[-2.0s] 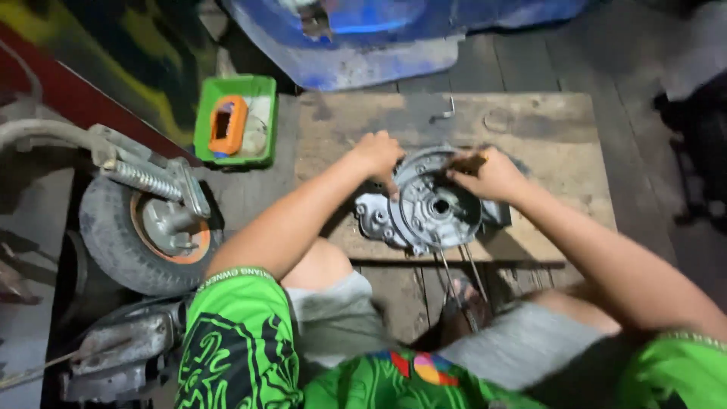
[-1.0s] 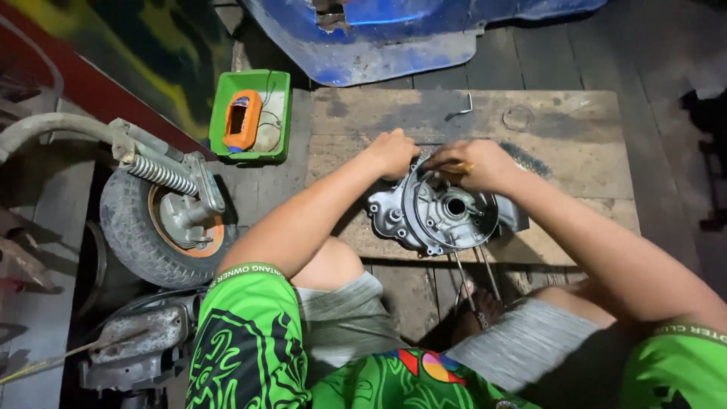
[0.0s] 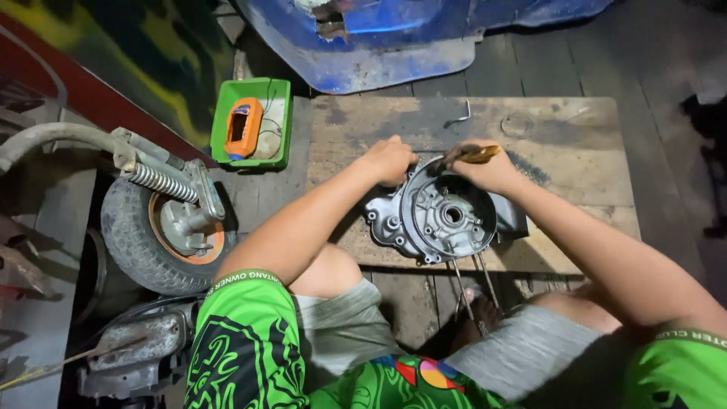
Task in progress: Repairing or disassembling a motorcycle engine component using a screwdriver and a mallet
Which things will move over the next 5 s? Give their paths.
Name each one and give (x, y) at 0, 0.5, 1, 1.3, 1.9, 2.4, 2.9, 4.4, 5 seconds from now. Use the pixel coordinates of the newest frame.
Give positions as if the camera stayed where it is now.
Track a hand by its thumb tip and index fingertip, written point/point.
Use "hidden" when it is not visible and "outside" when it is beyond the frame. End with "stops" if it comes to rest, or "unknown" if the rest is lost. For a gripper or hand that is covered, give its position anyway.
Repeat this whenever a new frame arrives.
wooden-handled paintbrush: (463, 159) (463, 154) (456, 175) (475, 162) (474, 168) (472, 169) (457, 43) (472, 165) (469, 174)
left hand: (405, 177)/(410, 163) (407, 175)/(410, 164) (408, 174)/(409, 163) (406, 174)/(409, 162) (404, 174)/(408, 162) (405, 173)/(410, 162) (416, 170)/(412, 156) (425, 174)/(427, 156) (422, 185)/(427, 165)
right hand: (449, 168)/(448, 163) (457, 163)/(453, 157) (442, 191)/(434, 176) (461, 179)/(454, 169) (461, 185)/(458, 168) (457, 186)/(456, 170) (440, 33)/(463, 36) (460, 179)/(451, 168) (459, 185)/(459, 174)

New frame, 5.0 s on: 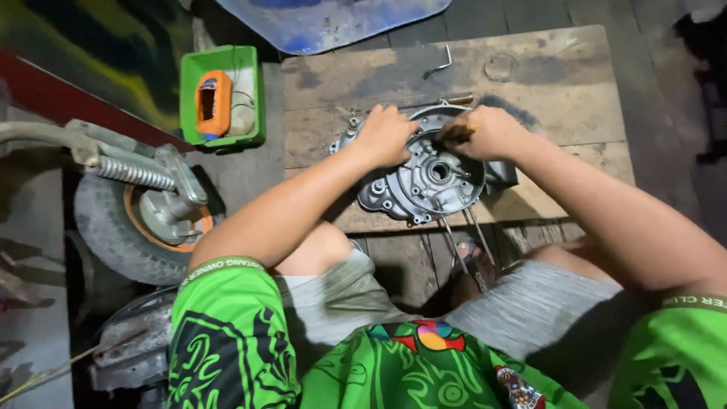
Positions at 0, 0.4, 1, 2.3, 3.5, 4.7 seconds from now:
left hand: (405, 153)/(410, 131) (407, 158)/(409, 135) (408, 157)/(406, 135) (406, 157)/(406, 136) (404, 156)/(404, 134) (394, 144)/(401, 122)

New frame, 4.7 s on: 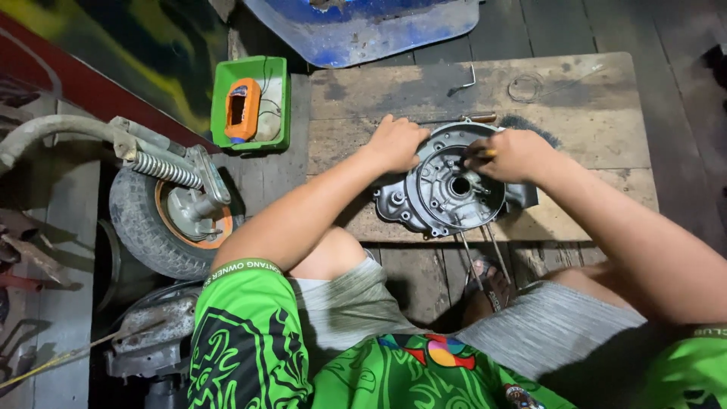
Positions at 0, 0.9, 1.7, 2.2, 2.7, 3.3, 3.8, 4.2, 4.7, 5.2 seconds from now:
wooden-handled paintbrush: (478, 157) (481, 143) (463, 143) (475, 125) (472, 131) (456, 149) (483, 143) (487, 125) (493, 120) (484, 144)
left hand: (416, 156)/(424, 136) (426, 161)/(426, 135) (426, 164)/(427, 136) (424, 163)/(428, 134) (426, 170)/(430, 134) (411, 192)/(428, 136) (414, 191)/(430, 137) (429, 180)/(432, 134) (463, 170)/(458, 91) (432, 185)/(450, 133)
right hand: (471, 168)/(474, 156) (471, 154)/(467, 140) (452, 156)/(446, 143) (467, 131)/(468, 124) (464, 135)/(463, 128) (442, 165)/(438, 153) (469, 157)/(477, 154) (473, 138)/(475, 134) (469, 134)/(460, 120) (469, 159)/(466, 152)

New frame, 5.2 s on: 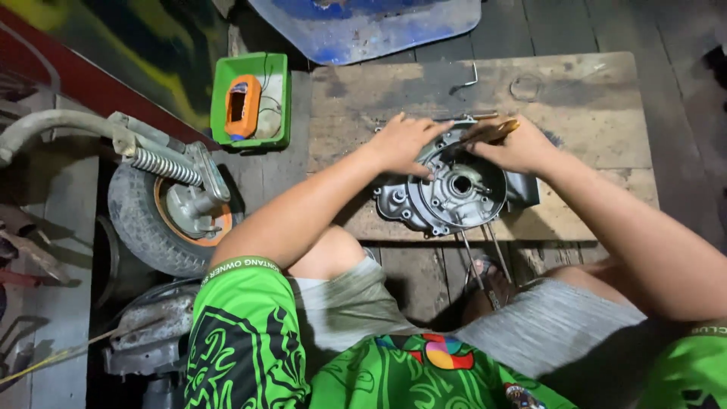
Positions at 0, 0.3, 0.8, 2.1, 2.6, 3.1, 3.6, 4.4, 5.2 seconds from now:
wooden-handled paintbrush: (485, 135) (490, 132) (491, 131) (485, 129) (496, 124) (491, 134) (489, 128) (465, 158) (471, 151)
left hand: (432, 177)/(450, 124) (427, 173)/(441, 133) (424, 171)/(435, 130) (428, 170)/(428, 140) (426, 171)/(426, 140) (427, 169)/(427, 139) (427, 171)/(426, 140) (417, 180)/(425, 141) (416, 184)/(425, 143)
right hand: (470, 152)/(467, 144) (473, 150)/(474, 140) (481, 148)/(486, 135) (463, 144)/(467, 140) (483, 140)/(493, 139) (476, 147)/(486, 141) (469, 142)/(484, 140) (451, 167)/(446, 165) (455, 167)/(447, 165)

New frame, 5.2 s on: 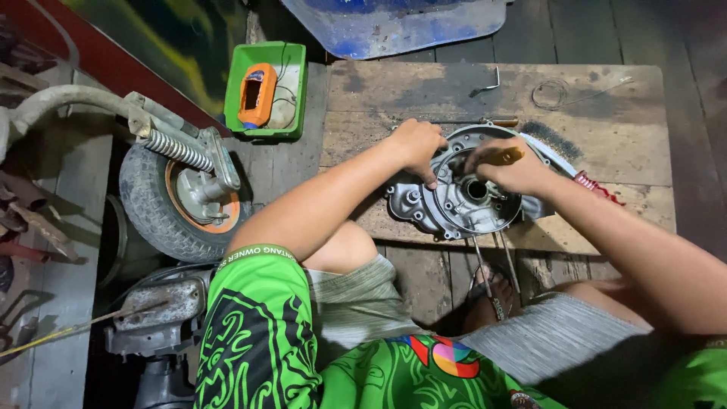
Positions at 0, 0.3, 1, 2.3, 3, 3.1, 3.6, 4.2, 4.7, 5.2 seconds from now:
wooden-handled paintbrush: (493, 158) (517, 132) (472, 141) (466, 140) (512, 115) (524, 112) (468, 138) (471, 144) (548, 140) (470, 154)
left hand: (432, 187)/(443, 147) (430, 174)/(454, 130) (429, 144)/(434, 126) (424, 129)/(434, 118) (423, 129)/(435, 119) (423, 129)/(435, 119) (423, 127)/(434, 117) (420, 128)/(433, 117) (420, 128)/(431, 118) (426, 141)/(431, 130)
right hand: (475, 172)/(468, 170) (500, 142)/(492, 130) (462, 156)/(459, 145) (448, 156)/(449, 152) (506, 128)/(521, 123) (515, 127)/(531, 125) (449, 153)/(451, 147) (456, 157)/(450, 149) (545, 162)/(557, 170) (454, 164)/(447, 157)

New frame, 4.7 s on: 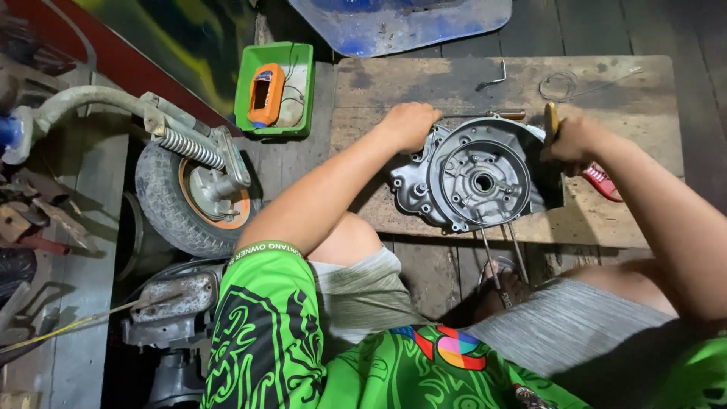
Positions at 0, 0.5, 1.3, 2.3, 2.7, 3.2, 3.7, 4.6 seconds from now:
wooden-handled paintbrush: (551, 136) (471, 152) (546, 123) (548, 127) (484, 150) (537, 122) (514, 154) (511, 155)
left hand: (422, 128)/(432, 118) (428, 140)/(433, 129) (432, 144)/(438, 131) (438, 156)/(435, 131) (438, 143)/(434, 118) (448, 157)/(458, 133) stops
right hand: (548, 159)/(561, 167) (454, 162)/(448, 156) (537, 144)/(549, 140) (540, 147)/(551, 146) (465, 156)/(460, 147) (516, 137)/(517, 132) (505, 171)/(511, 160) (506, 166)/(505, 159)

